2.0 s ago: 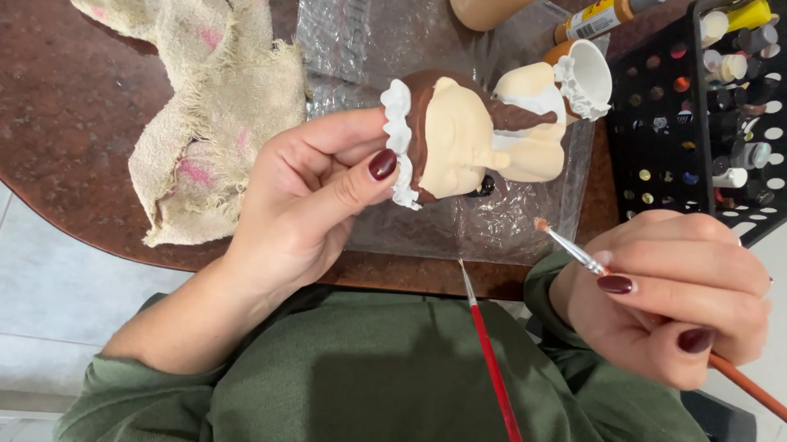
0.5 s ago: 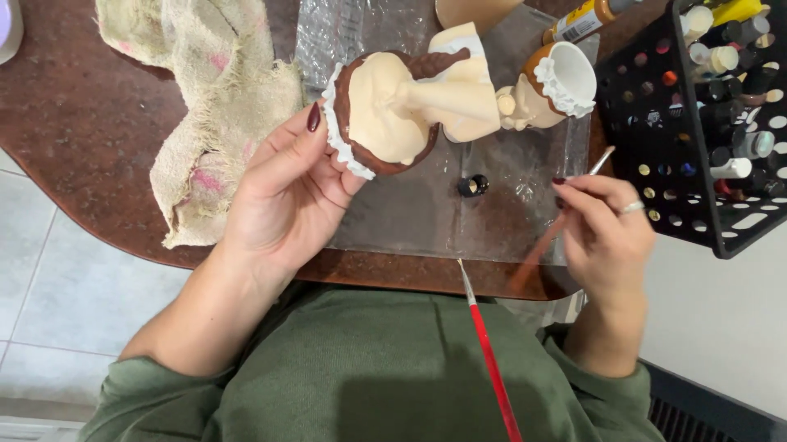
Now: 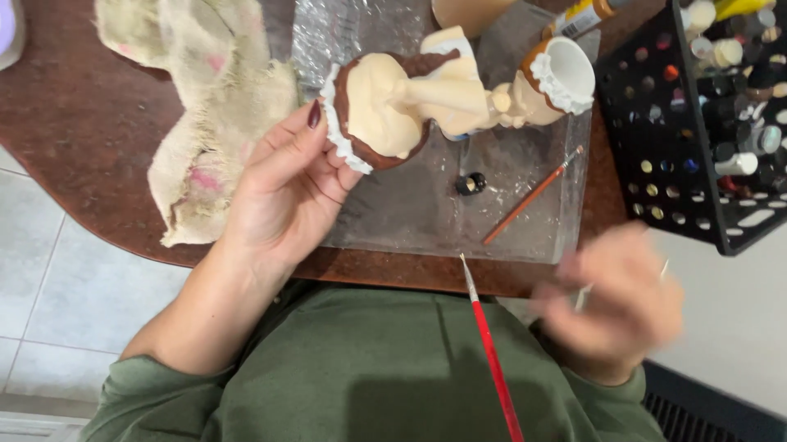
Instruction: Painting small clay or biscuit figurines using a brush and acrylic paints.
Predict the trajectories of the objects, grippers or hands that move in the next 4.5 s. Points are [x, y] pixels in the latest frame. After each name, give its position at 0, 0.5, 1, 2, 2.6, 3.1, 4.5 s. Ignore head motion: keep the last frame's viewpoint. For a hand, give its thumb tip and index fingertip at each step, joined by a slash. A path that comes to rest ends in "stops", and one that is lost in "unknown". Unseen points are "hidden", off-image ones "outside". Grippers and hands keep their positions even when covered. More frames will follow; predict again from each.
brown-haired clay figurine with white flower crown: [400, 107] [373, 118] [357, 139] [384, 152] [389, 137] [383, 136] [390, 155]
red-handled paintbrush: [496, 366] [681, 263] [681, 207] [682, 83] [651, 102] [629, 119] [477, 252]
left hand: [313, 123]/[342, 99] [295, 129]/[308, 100] [322, 111]/[327, 95] [398, 131]/[357, 129] [413, 85]/[378, 79] [397, 79]/[381, 81] [396, 73]/[390, 86]
right hand: [536, 298]/[556, 273] [595, 228]/[613, 226] [623, 200]/[630, 191] [594, 96]/[590, 91] [574, 101]/[569, 96] [593, 113]/[601, 110] [449, 225]/[456, 210]

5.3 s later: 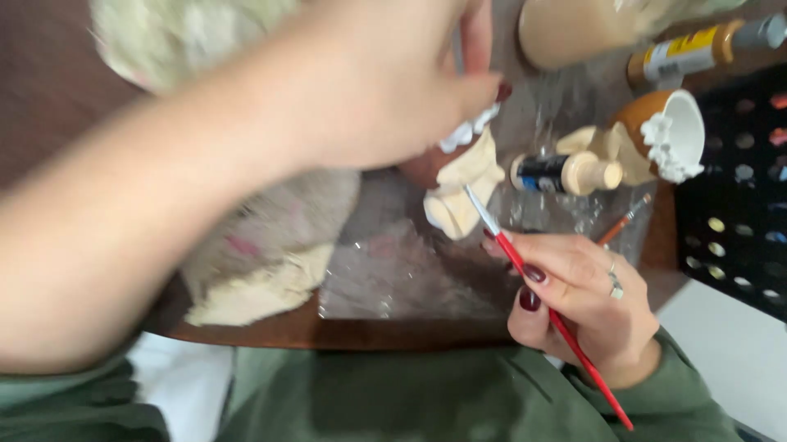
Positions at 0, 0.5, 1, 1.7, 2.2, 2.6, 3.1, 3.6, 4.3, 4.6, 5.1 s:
brown-haired clay figurine with white flower crown: [457, 169] [490, 133] [495, 146] stops
red-handled paintbrush: [550, 312] [547, 299] [548, 303] [544, 301] [542, 299] [539, 300] [537, 302] [535, 303] [533, 306] [539, 306] [539, 307]
left hand: [495, 81]/[464, 69] [509, 77]/[493, 68] [508, 86]/[492, 79] [506, 92]/[493, 83] stops
right hand: [525, 275]/[543, 261] [500, 265]/[535, 247] [502, 266]/[536, 249] [495, 271]/[534, 250] [493, 272]/[530, 250] [492, 273]/[528, 251] [489, 276]/[526, 254] stops

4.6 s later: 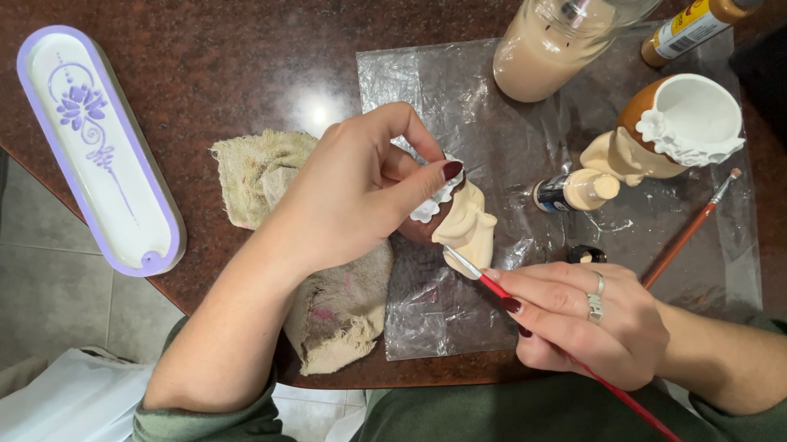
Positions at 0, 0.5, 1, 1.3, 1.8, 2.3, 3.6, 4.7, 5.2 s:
red-handled paintbrush: [566, 346] [565, 348] [560, 345] [557, 344] [573, 350] [569, 346] [570, 341] [572, 339] [586, 340]
right hand: [513, 327]/[530, 301] [512, 328]/[525, 300] [511, 325]/[521, 300] [512, 319]/[527, 299] [529, 318]/[538, 299] [518, 321]/[508, 299] [521, 319]/[514, 288] [523, 317]/[518, 286] [533, 299]/[534, 280]

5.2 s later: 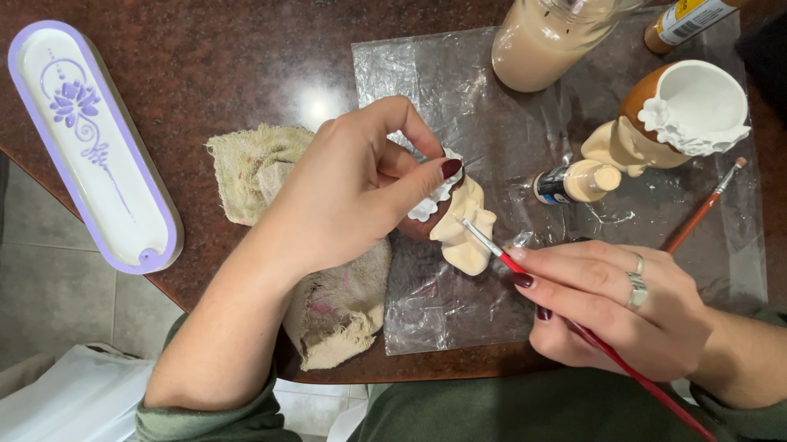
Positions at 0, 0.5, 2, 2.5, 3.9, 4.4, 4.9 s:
brown-haired clay figurine with white flower crown: [453, 215] [436, 210] [427, 212] [430, 203] [439, 223] [450, 197] [438, 220]
red-handled paintbrush: [588, 334] [785, 163] [630, 319] [642, 312] [615, 228] [671, 209] outside
left hand: [441, 169]/[429, 166] [422, 170]/[413, 160] [416, 152]/[408, 122] [417, 140]/[405, 113] [425, 194]/[421, 176] [433, 169]/[440, 182] [432, 173]/[417, 200]
right hand: [533, 292]/[535, 272] [769, 148]/[758, 147] [548, 264]/[543, 256] [552, 265]/[551, 255] [560, 247]/[558, 201] [576, 240]/[604, 182] outside/[745, 154]

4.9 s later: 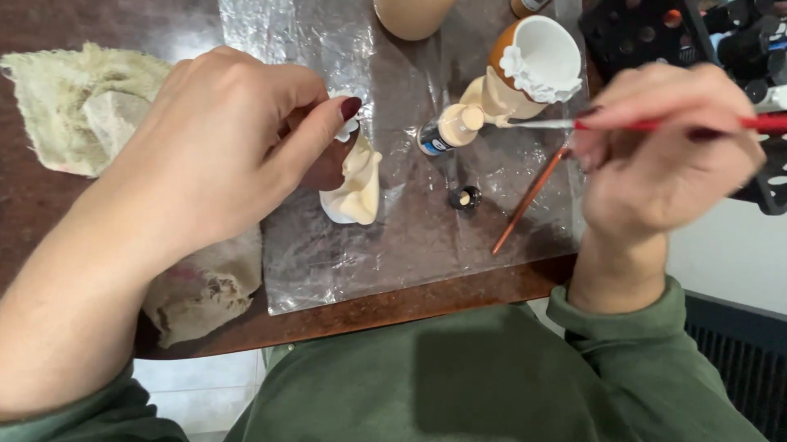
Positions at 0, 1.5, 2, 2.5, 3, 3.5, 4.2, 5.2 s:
brown-haired clay figurine with white flower crown: [342, 166] [345, 226] [344, 239] [342, 241] [343, 241] [341, 241] [343, 244] [333, 248]
red-handled paintbrush: [664, 123] [547, 274] [530, 289] [525, 295] [527, 295] [527, 294] [530, 296] [519, 301]
left hand: [336, 108]/[318, 143] [362, 143]/[368, 178] [370, 164]/[374, 199] [374, 166]/[374, 202] [373, 163]/[373, 202] [371, 161]/[374, 199] [373, 164]/[367, 200] [364, 169]/[360, 211]
right hand: [696, 125]/[607, 104] [510, 253]/[509, 241] [493, 263]/[484, 265] [488, 271]/[472, 270] [493, 272]/[476, 269] [493, 273]/[477, 267] [496, 278]/[476, 269] [485, 278]/[472, 272]

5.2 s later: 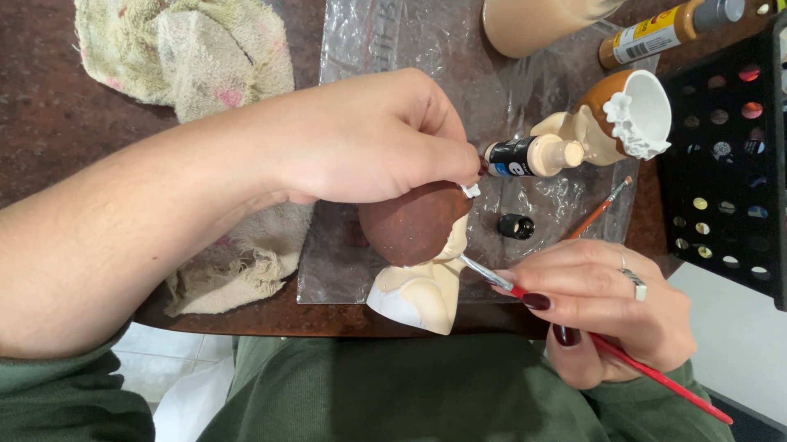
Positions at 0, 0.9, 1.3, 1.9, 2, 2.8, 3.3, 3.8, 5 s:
red-handled paintbrush: [594, 339] [590, 344] [577, 346] [562, 352] [562, 354] [568, 349] [564, 347] [628, 297] [633, 289]
right hand: [551, 308]/[558, 301] [552, 308]/[553, 303] [540, 309]/[541, 308] [517, 328]/[526, 318] [517, 327]/[525, 320] [526, 317]/[537, 303] [524, 317]/[534, 302] [572, 279]/[579, 265] [567, 268]/[564, 251]

